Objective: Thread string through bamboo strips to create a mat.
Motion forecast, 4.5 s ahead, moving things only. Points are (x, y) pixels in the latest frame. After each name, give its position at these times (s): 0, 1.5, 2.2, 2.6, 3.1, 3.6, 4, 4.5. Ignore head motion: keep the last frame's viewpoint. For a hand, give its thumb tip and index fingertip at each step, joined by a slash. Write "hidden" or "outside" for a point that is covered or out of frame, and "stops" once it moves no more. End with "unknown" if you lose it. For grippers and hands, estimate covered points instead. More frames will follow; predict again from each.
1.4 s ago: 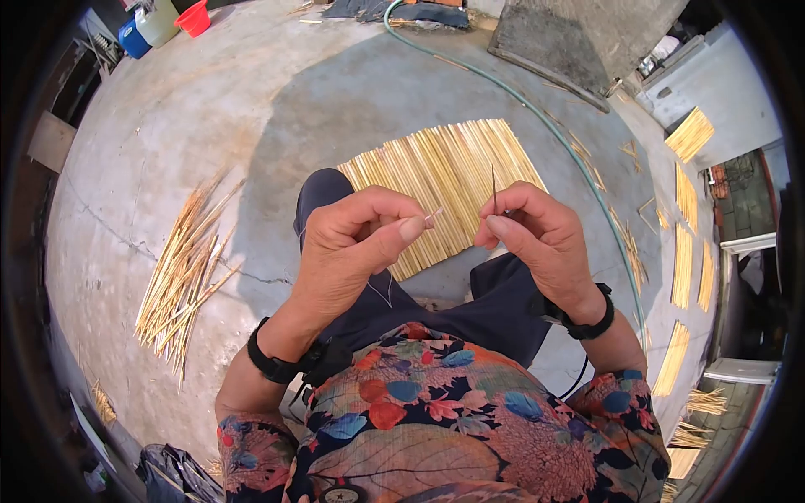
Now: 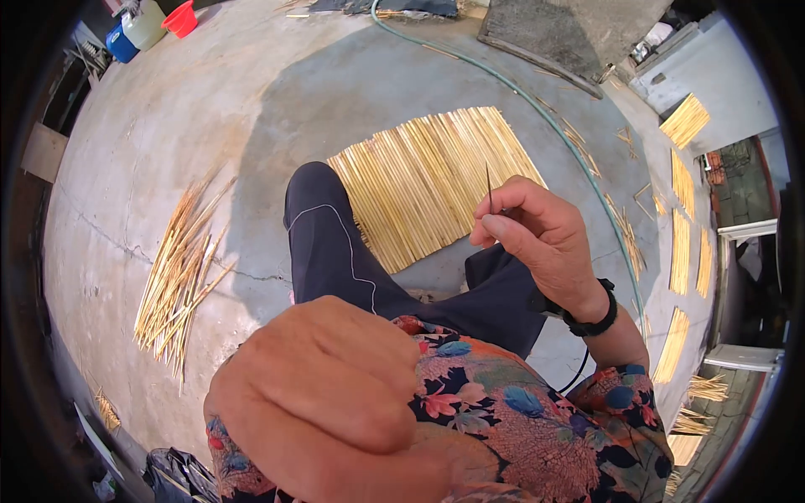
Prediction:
sewing needle: (489, 192) hidden hidden hidden hidden hidden (401, 138) hidden
thin white string: (348, 241) (300, 214) (308, 211) (316, 210) (320, 208) (317, 210) (366, 263) (286, 224)
left hand: (384, 474)/(378, 463) (419, 209)/(430, 202) (432, 199)/(445, 194) (445, 197)/(454, 191) (445, 194)/(455, 190) (444, 186)/(452, 182) (389, 124)/(394, 119) (367, 129)/(375, 117)
right hand: (496, 220)/(483, 210) (429, 205)/(421, 193) (467, 195)/(437, 171) (463, 189)/(458, 181) (471, 198)/(445, 175) (458, 171)/(463, 170) (442, 196)/(405, 222) (377, 261)/(363, 248)

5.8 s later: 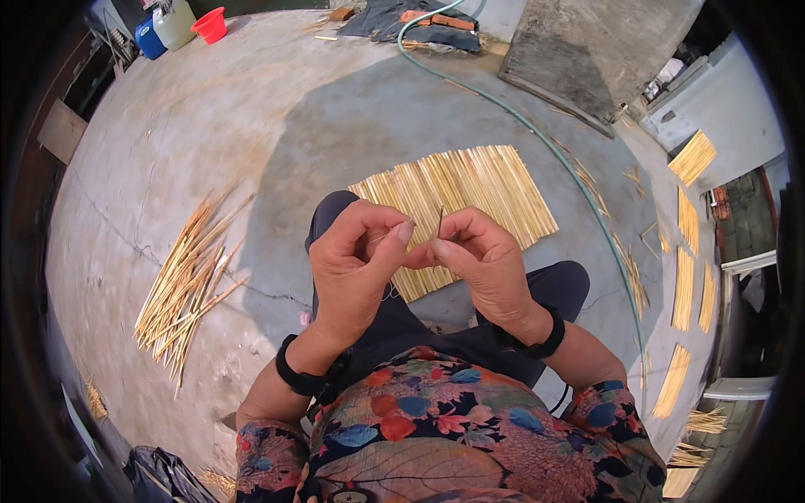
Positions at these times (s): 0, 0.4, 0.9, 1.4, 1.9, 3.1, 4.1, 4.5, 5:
sewing needle: (440, 224) (408, 224) (411, 222) (420, 226) (416, 227) (415, 232) (419, 233) (417, 238) (416, 242)
thin white string: (392, 289) (377, 242) (373, 242) (321, 240) (319, 240) (324, 239) (393, 285) stops
left hand: (404, 226)/(402, 217) (389, 234)/(386, 227) (397, 232)/(395, 230) (408, 234)/(408, 232) (406, 233)/(404, 230) (408, 237)/(407, 233) (409, 234)/(407, 231) (404, 228)/(405, 227) (408, 229)/(411, 224)
right hand: (439, 242)/(437, 232) (412, 244)/(408, 234) (417, 241)/(411, 231) (426, 243)/(420, 233) (423, 245)/(417, 235) (425, 248)/(418, 238) stops

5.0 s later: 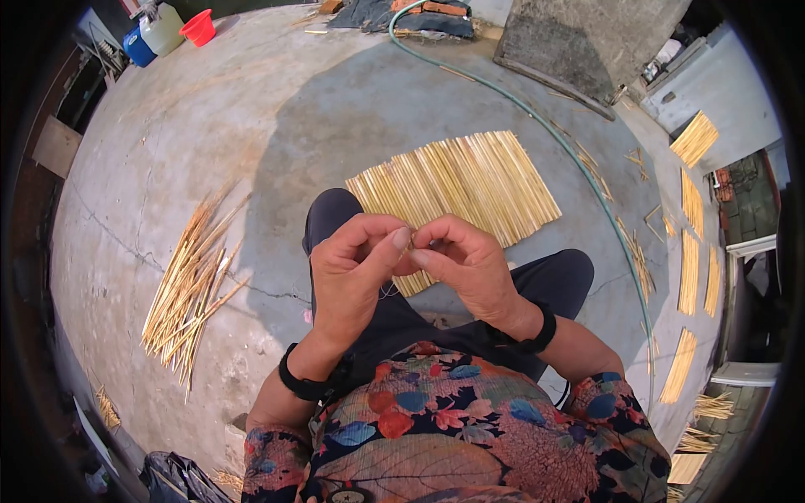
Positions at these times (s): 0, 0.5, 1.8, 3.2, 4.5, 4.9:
sewing needle: (411, 241) hidden (449, 237) (632, 159) hidden hidden
thin white string: (389, 289) (426, 254) (429, 253) (518, 178) (412, 270) (472, 280)
left hand: (401, 229)/(404, 224) (415, 240)/(422, 240) (437, 225)/(445, 226) (368, 209)/(376, 219) (268, 266)/(273, 274) (237, 257)/(243, 266)
right hand: (421, 252)/(414, 241) (441, 242)/(432, 224) (458, 248)/(453, 243) (636, 172)/(641, 167) (704, 266)/(705, 265) (677, 281)/(678, 283)

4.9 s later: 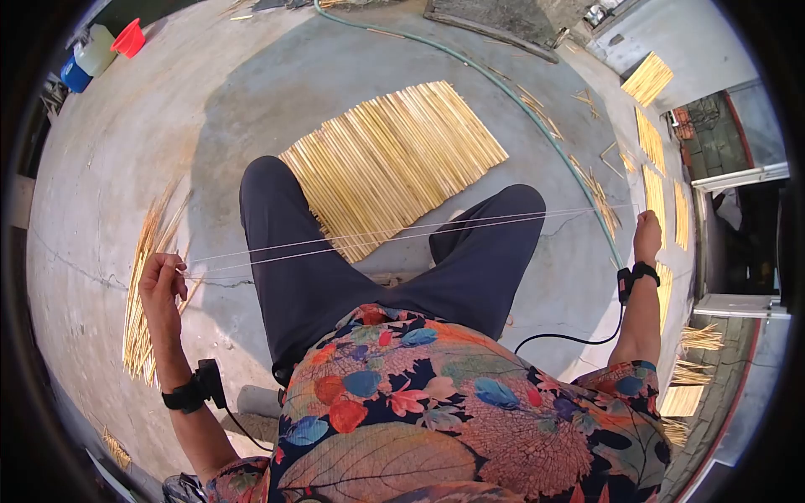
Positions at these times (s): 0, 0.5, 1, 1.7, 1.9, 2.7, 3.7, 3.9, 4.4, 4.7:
thin white string: (402, 233) (391, 255) (323, 251) (262, 239) (293, 225) (318, 231) (251, 223) (290, 215) (351, 206) (355, 202)
left hand: (170, 254)/(178, 262) (192, 242)/(198, 251) (220, 216)/(227, 227) (220, 218)/(225, 229) (227, 231)/(230, 239) (214, 246)/(217, 254) (230, 198)/(237, 208) (259, 190)/(263, 201) (272, 191)/(273, 201) (267, 189)/(268, 200)
right hand: (639, 215)/(642, 216) (642, 247)/(642, 248) (423, 197)/(416, 178) (305, 244)/(310, 245) (398, 196)/(404, 195) (560, 179)/(563, 175) (264, 226)/(268, 227) (314, 214)/(319, 216) (445, 203)/(449, 201) (457, 192)/(460, 191)

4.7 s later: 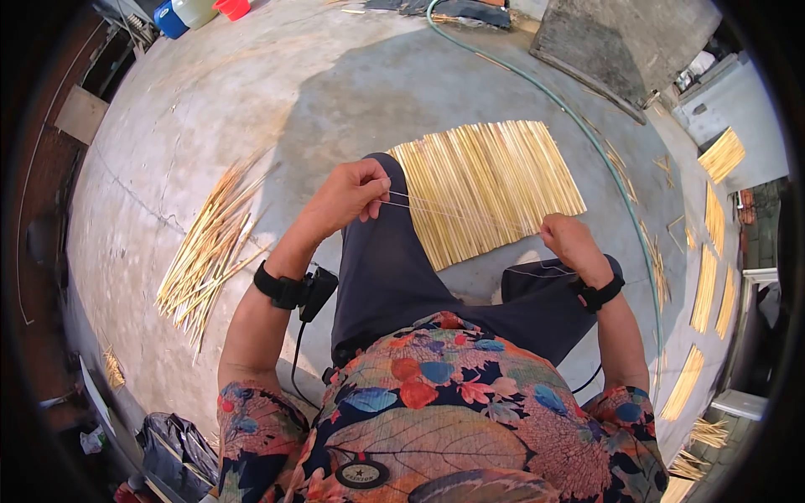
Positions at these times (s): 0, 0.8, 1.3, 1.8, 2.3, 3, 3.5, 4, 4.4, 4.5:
thin white string: (459, 215) (394, 205) (414, 217) (404, 220) (393, 239) (397, 243) (386, 207) (386, 222) stops
left hand: (386, 180)/(383, 190) (390, 186)/(389, 196) (387, 192)/(385, 202) (400, 199)/(398, 209) (370, 251)/(372, 248) (370, 258)/(372, 258) (358, 244)/(357, 240) (367, 192)/(376, 186) (370, 183)/(375, 172) (369, 182)/(374, 171)
right hand: (546, 230)/(548, 230) (396, 207)/(395, 204) (439, 218)/(443, 223) (434, 208)/(430, 188) (381, 209)/(370, 214) (379, 207)/(369, 209) (408, 163)/(394, 169) (391, 163)/(380, 166) (379, 162)/(365, 162) (378, 161)/(363, 161)

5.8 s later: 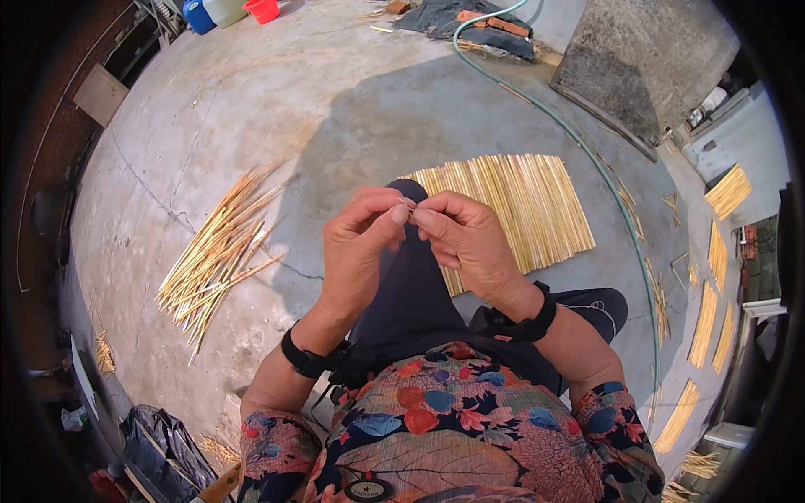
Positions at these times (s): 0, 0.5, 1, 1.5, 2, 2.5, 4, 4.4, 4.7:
thin white string: (411, 210) (419, 214) (423, 211) (421, 210) (423, 211) (431, 212) (456, 173) (538, 210) (499, 231)
left hand: (397, 206)/(403, 199) (414, 223)/(418, 204) (416, 221)/(416, 212) (381, 196)/(383, 192) (421, 216)/(421, 205) (421, 215)/(425, 203) (322, 89)/(340, 86) (174, 71)/(180, 69) (167, 104)/(172, 105)
right hand: (423, 212)/(415, 216) (434, 209)/(425, 218) (433, 212)/(425, 223) (438, 209)/(432, 216) (437, 210)/(432, 215) (440, 212)/(437, 220) (531, 223)/(517, 225) (636, 264)/(626, 264) (616, 277)/(606, 273)

